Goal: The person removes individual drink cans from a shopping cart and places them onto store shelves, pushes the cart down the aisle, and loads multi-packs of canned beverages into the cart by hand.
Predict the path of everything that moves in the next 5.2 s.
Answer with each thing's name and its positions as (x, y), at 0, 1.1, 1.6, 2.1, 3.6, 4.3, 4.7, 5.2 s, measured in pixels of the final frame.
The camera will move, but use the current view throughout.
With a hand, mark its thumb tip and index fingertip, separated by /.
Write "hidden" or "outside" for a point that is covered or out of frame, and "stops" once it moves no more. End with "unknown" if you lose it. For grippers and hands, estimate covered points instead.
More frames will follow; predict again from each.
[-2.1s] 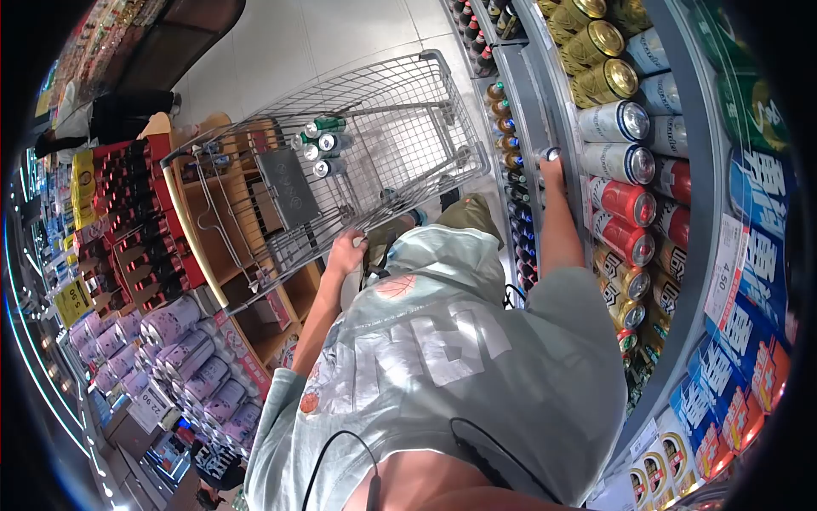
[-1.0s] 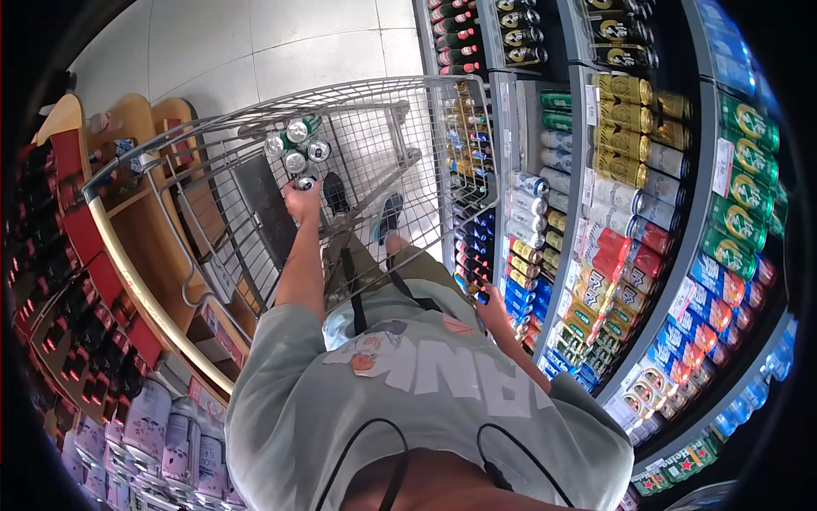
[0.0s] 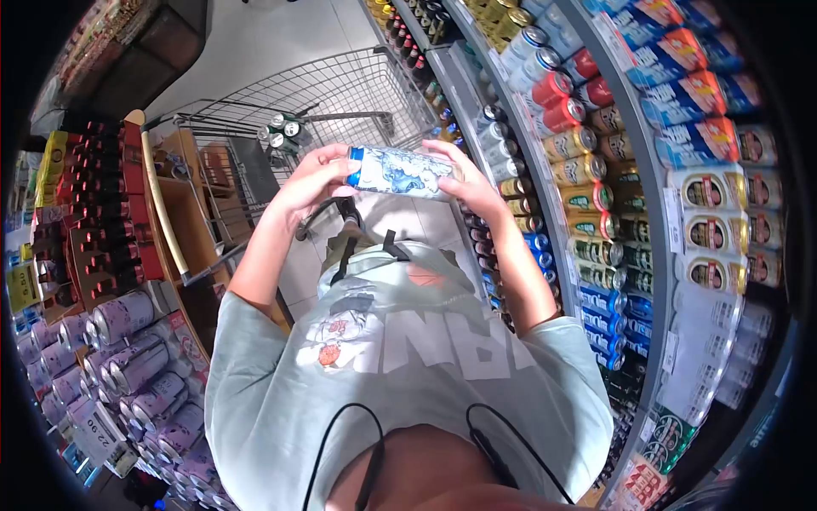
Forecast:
blue and white beer can: (400, 172) (394, 160) (387, 128) (391, 108) (362, 133) (445, 72) (473, 95) (478, 106)
left hand: (356, 164)/(359, 157) (411, 167)/(399, 152) (386, 151)/(389, 128) (368, 92)/(399, 109) (345, 115)/(363, 123) (308, 201)/(309, 187) (303, 199)/(306, 184) (283, 194)/(292, 182)
right hand: (437, 185)/(425, 145) (420, 123)/(405, 124) (399, 93)/(391, 95) (415, 62)/(406, 61) (356, 109)/(348, 85) (439, 75)/(452, 54) (465, 88)/(483, 80) (471, 96)/(489, 94)

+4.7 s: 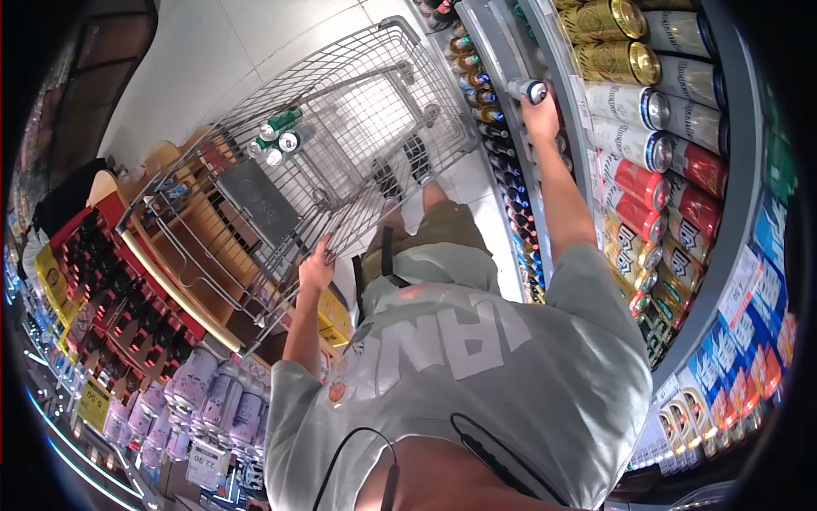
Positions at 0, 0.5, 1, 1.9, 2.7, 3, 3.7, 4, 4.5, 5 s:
blue and white beer can: (291, 141) (291, 141) (291, 141) (278, 115) (344, 266) (420, 364) (422, 358) (426, 357) (447, 370) (460, 346)
left hand: (330, 257)/(328, 237) (307, 254)/(312, 236) (306, 235)/(303, 214) (281, 125)/(284, 117) (318, 300)/(343, 253) (416, 412)/(448, 378) (441, 381)/(444, 366) (446, 379)/(445, 366) (454, 390)/(466, 362) (440, 376)/(448, 342)
right hand: (521, 96)/(545, 82) (524, 95)/(547, 89) (521, 102)/(542, 85) (482, 280)/(500, 270) (449, 295)/(465, 282) (420, 383)/(429, 355) (412, 376)/(423, 347) (416, 376)/(424, 343) (484, 382)/(498, 363) (476, 370)/(481, 342)

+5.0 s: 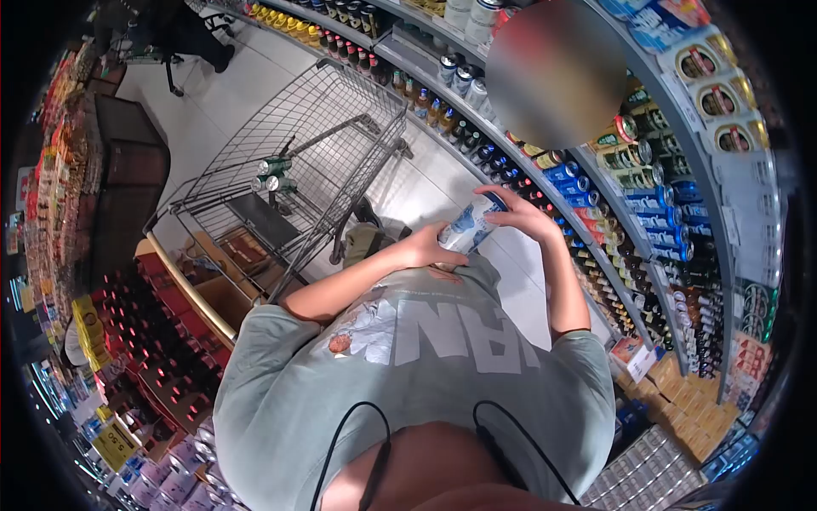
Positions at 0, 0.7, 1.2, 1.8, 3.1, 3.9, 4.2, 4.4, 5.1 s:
blue and white beer can: (470, 226) (387, 107) (411, 51) (424, 54) (432, 58) stops
green beer can: (281, 184) (281, 184) (281, 184) (281, 184) (278, 185) (292, 196) (289, 183) (281, 164) (341, 131)
left hand: (463, 263)/(459, 234) (329, 155)/(340, 152) (292, 153)/(295, 155) (347, 133)/(343, 137) (281, 176)/(266, 191) (291, 188)/(283, 199) (289, 179)/(277, 189) (274, 167)/(260, 168) (308, 104)/(344, 95)
right hand: (490, 223)/(478, 195) (391, 106)/(404, 83) (411, 57)/(414, 37) (419, 58)/(431, 46) (436, 127)/(441, 106) (461, 175)/(463, 166) (474, 185)/(477, 181) (480, 189)/(483, 187) (409, 127)/(399, 122)

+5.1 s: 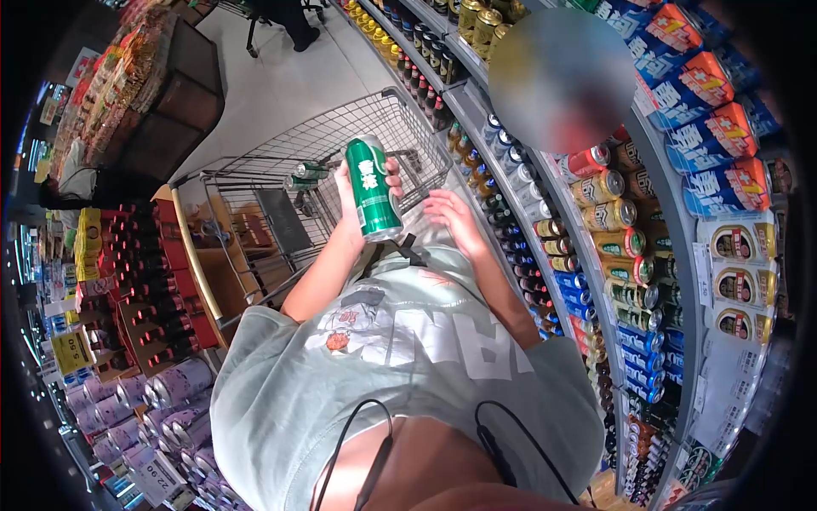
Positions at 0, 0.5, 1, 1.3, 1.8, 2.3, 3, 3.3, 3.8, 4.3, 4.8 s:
green beer can: (373, 189) (423, 239) (388, 199) (381, 204) (374, 167) (441, 95) (480, 114) (481, 118) (478, 112) stops
left hand: (350, 158)/(386, 161) (409, 194)/(452, 221) (374, 223)/(398, 198) (366, 232)/(379, 201) (359, 162)/(373, 158) (355, 192)/(341, 189) (354, 237)/(353, 234) (354, 234)/(353, 233) (322, 195)/(316, 191) (303, 165)/(297, 155) (303, 170)/(296, 158)
right hand: (438, 204)/(431, 194) (440, 202)/(430, 170) (378, 175)/(383, 131) (372, 187)/(364, 157) (381, 143)/(381, 122) (437, 98)/(447, 75) (469, 108)/(489, 101) (469, 109)/(487, 106) (469, 107)/(483, 94) (485, 228)/(498, 208) (459, 233)/(466, 215)

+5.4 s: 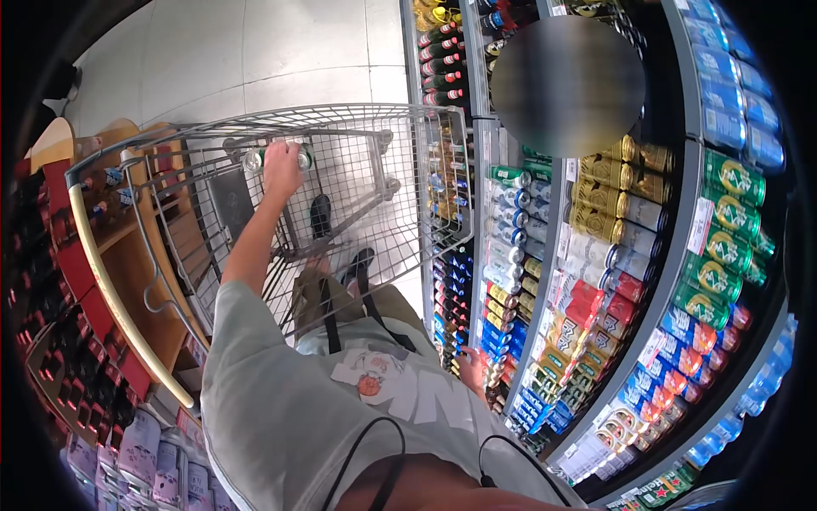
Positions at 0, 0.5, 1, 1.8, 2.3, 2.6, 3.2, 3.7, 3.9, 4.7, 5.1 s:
green beer can: (294, 158) (402, 243) (516, 391) (497, 409) (474, 406) (467, 406) (468, 408) (458, 404) (449, 399) (443, 369) (435, 363)
left hand: (297, 169)/(296, 146) (420, 283)/(399, 246) (548, 421)/(540, 399) (512, 438)/(516, 423) (494, 432)/(494, 417) (492, 427)/(485, 415) (490, 426)/(482, 411) (481, 419)/(472, 406) (473, 413)/(462, 399) (468, 379)/(459, 370) (457, 378)/(453, 355)
right hand: (456, 357)/(460, 349) (461, 358)/(460, 354) (503, 424)/(535, 408) (482, 443)/(504, 422) (461, 438)/(479, 418) (464, 434)/(470, 418) (466, 437)/(473, 421) (457, 432)/(462, 417) (451, 427)/(453, 411) (452, 400)/(458, 381) (463, 372)/(473, 338)

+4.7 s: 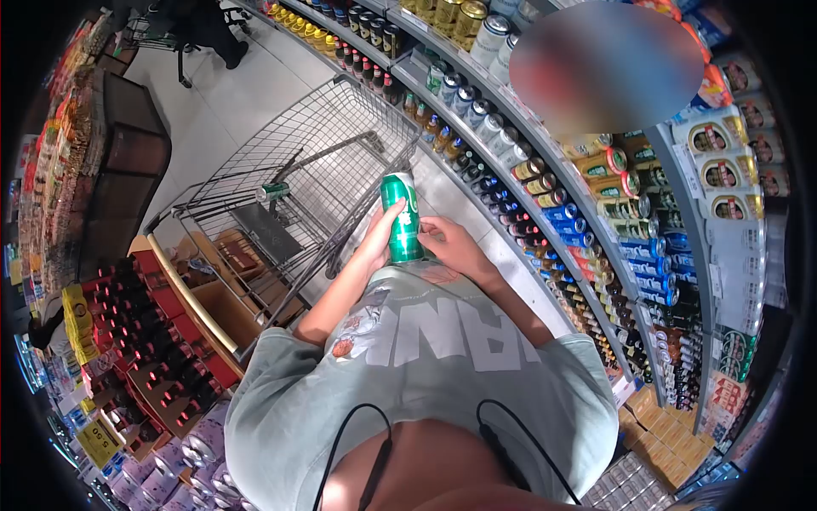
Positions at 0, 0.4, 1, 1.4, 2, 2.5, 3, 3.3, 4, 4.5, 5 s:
green beer can: (402, 218) (365, 205) (334, 111) (384, 63) (409, 60) (413, 63) (421, 64) stops
green beer can: (273, 192) (273, 192) (273, 192) (273, 192) (274, 190) (279, 181) (280, 185) (280, 185) (322, 228) (354, 226) (356, 134)
left hand: (400, 199)/(408, 206) (373, 197)/(374, 187) (300, 168)/(294, 163) (264, 194)/(252, 184) (268, 197)/(261, 182) (277, 185)/(266, 173) (274, 182)/(249, 187) (232, 196)/(245, 172) (317, 216)/(311, 206) (365, 240)/(328, 189) (302, 187)/(280, 171)
right hand: (420, 241)/(420, 220) (369, 186)/(357, 154) (346, 105)/(344, 83) (390, 61)/(402, 49) (407, 60)/(417, 47) (411, 64)/(419, 46) (364, 93)/(365, 78) (313, 160)/(292, 185) (354, 243)/(344, 223) (361, 224)/(330, 203) (361, 130)/(344, 110)

